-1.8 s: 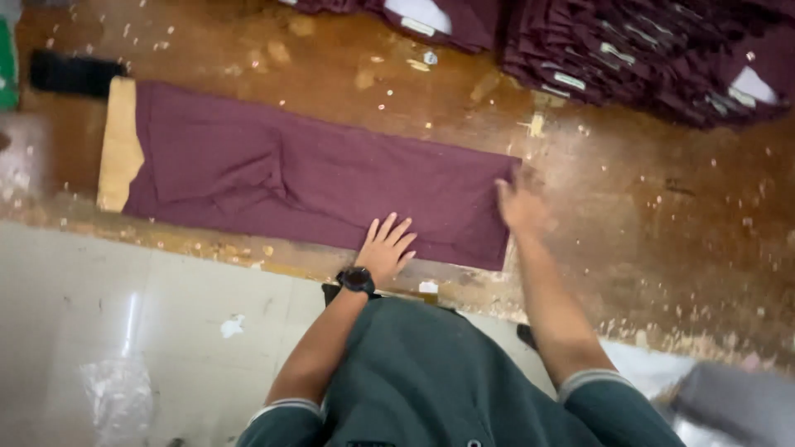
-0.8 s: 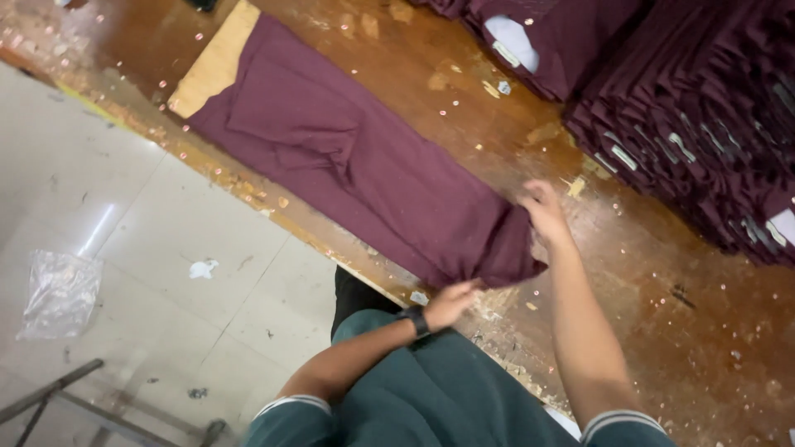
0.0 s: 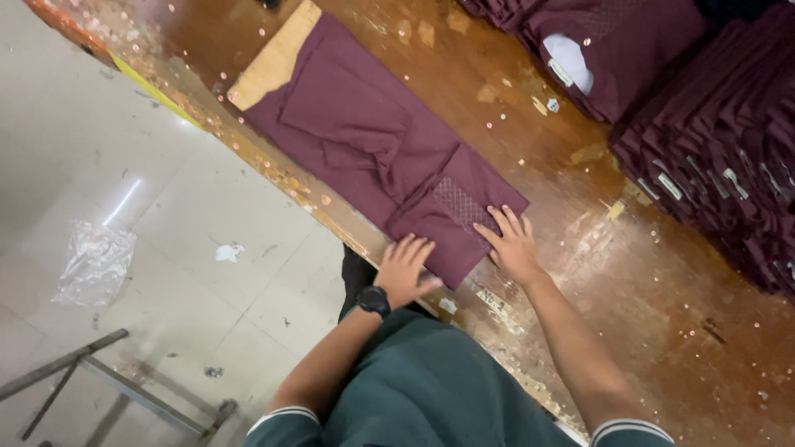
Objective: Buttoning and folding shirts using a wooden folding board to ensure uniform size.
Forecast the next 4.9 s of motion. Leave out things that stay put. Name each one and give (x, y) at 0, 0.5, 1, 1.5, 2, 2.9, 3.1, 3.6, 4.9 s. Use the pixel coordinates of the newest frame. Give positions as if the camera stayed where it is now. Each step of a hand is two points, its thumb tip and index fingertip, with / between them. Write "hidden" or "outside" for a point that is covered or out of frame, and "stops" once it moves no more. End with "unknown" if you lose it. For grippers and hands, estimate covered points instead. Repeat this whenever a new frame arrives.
maroon shirt: (379, 155) (333, 103) (293, 67) (296, 22) (341, 126) (342, 133) (338, 135) (339, 135) (341, 121)
wooden folding board: (273, 58) (273, 58) (273, 58) (312, 74) (360, 209) (369, 217) (367, 218) (365, 221) (373, 218)
left hand: (439, 282)/(432, 242) (346, 184)/(347, 186) (244, 108)/(241, 117) (198, 93)/(200, 89) (284, 195)/(277, 177) (295, 187)/(293, 176) (290, 178)/(295, 172) (295, 182)/(289, 175) (266, 150)/(262, 142)
right hand: (493, 248)/(477, 226) (355, 94)/(365, 93) (302, 4)/outside (391, 53)/(398, 20) (431, 156)/(429, 137) (404, 140)/(416, 139) (400, 148)/(403, 145) (395, 144)/(403, 146) (392, 215)/(382, 214)

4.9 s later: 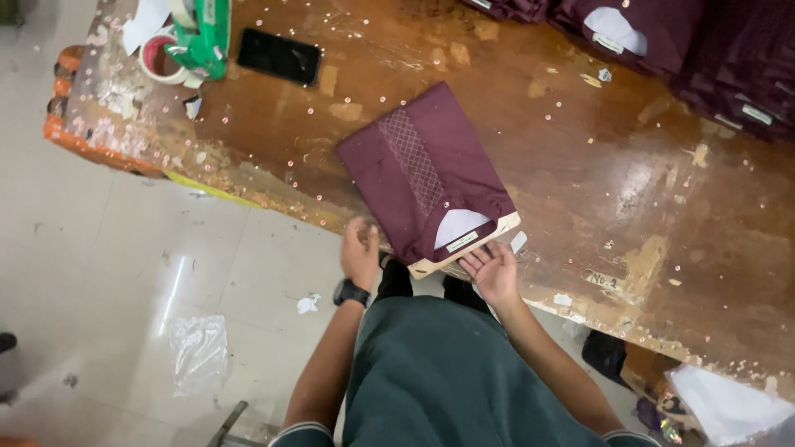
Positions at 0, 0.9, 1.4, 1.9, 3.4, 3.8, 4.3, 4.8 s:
maroon shirt: (426, 174) (430, 161) (417, 175) (484, 239) (743, 316) outside outside outside
wooden folding board: (470, 245) (598, 238) (604, 133) stops
left hand: (371, 226)/(360, 218) (463, 225)/(475, 199) (388, 226)/(371, 226) (433, 246)/(425, 230) (703, 307)/(697, 278) (774, 294)/(773, 270) outside outside
right hand: (500, 241)/(487, 242) (624, 300)/(630, 296) (475, 160)/(489, 146) (527, 260)/(526, 252) (768, 345)/(760, 338) outside outside outside

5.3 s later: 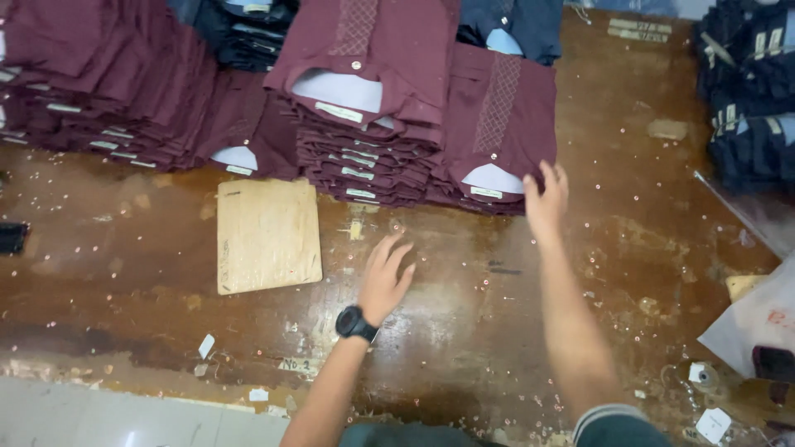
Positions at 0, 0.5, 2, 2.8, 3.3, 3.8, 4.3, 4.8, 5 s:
left hand: (412, 264)/(412, 244) (340, 403)/(332, 384) outside outside outside outside outside outside (12, 434)/outside
right hand: (527, 178)/(542, 163) (375, 352)/(374, 340) outside outside outside outside outside outside outside

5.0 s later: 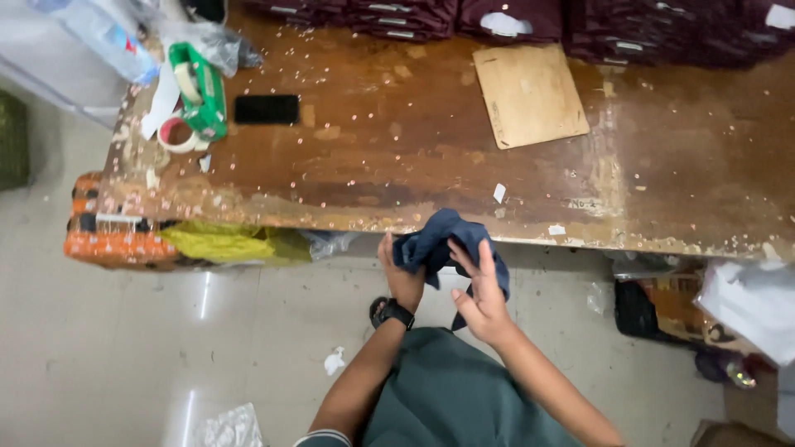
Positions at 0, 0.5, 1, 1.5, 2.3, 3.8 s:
navy blue shirt: (447, 248) (455, 233) (605, 213) (500, 114) (462, 146) (455, 145)
left hand: (420, 266)/(388, 234) (357, 183)/(365, 176) (483, 204)/(487, 205) (358, 193)/(355, 194) (379, 150)/(371, 134) (504, 125)/(504, 110)
right hand: (457, 287)/(492, 237) (587, 244)/(593, 231) (765, 164)/(739, 176) (398, 46)/(394, 13) (529, 190)/(545, 178) (590, 106)/(596, 109)

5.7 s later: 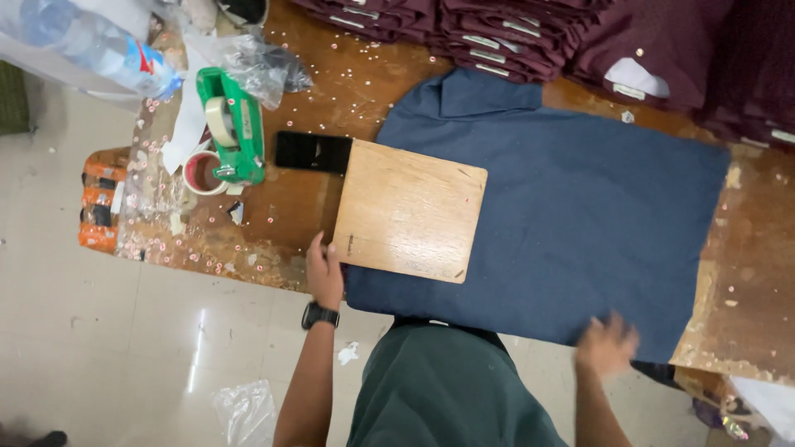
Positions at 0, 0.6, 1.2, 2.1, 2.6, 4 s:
navy blue shirt: (547, 217) (543, 232) (573, 239) (553, 214) stops
left hand: (331, 247)/(322, 236) (382, 337)/(374, 323) (414, 258)/(399, 244) (493, 271)/(496, 251) (505, 274)/(507, 253) (504, 275)/(505, 254)
right hand: (618, 340)/(613, 314) (590, 352)/(573, 339) (725, 351)/(720, 352) (588, 257)/(601, 254) (663, 260)/(662, 260) (680, 274)/(690, 267)

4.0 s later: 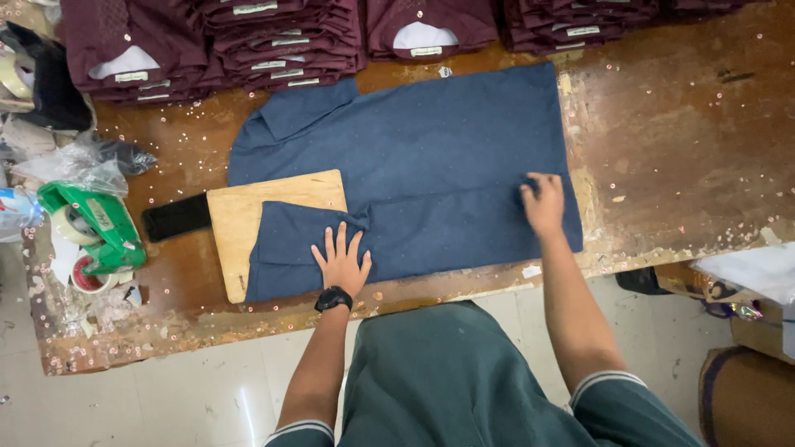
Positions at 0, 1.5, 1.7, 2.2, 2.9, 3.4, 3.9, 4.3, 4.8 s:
right hand: (528, 187)/(533, 177) (514, 173)/(511, 172) (504, 184)/(503, 179) (504, 185)/(510, 184) (575, 163)/(579, 167) (522, 173)/(534, 173) (564, 160)/(561, 162) (637, 177)/(660, 175) (589, 169)/(608, 164)

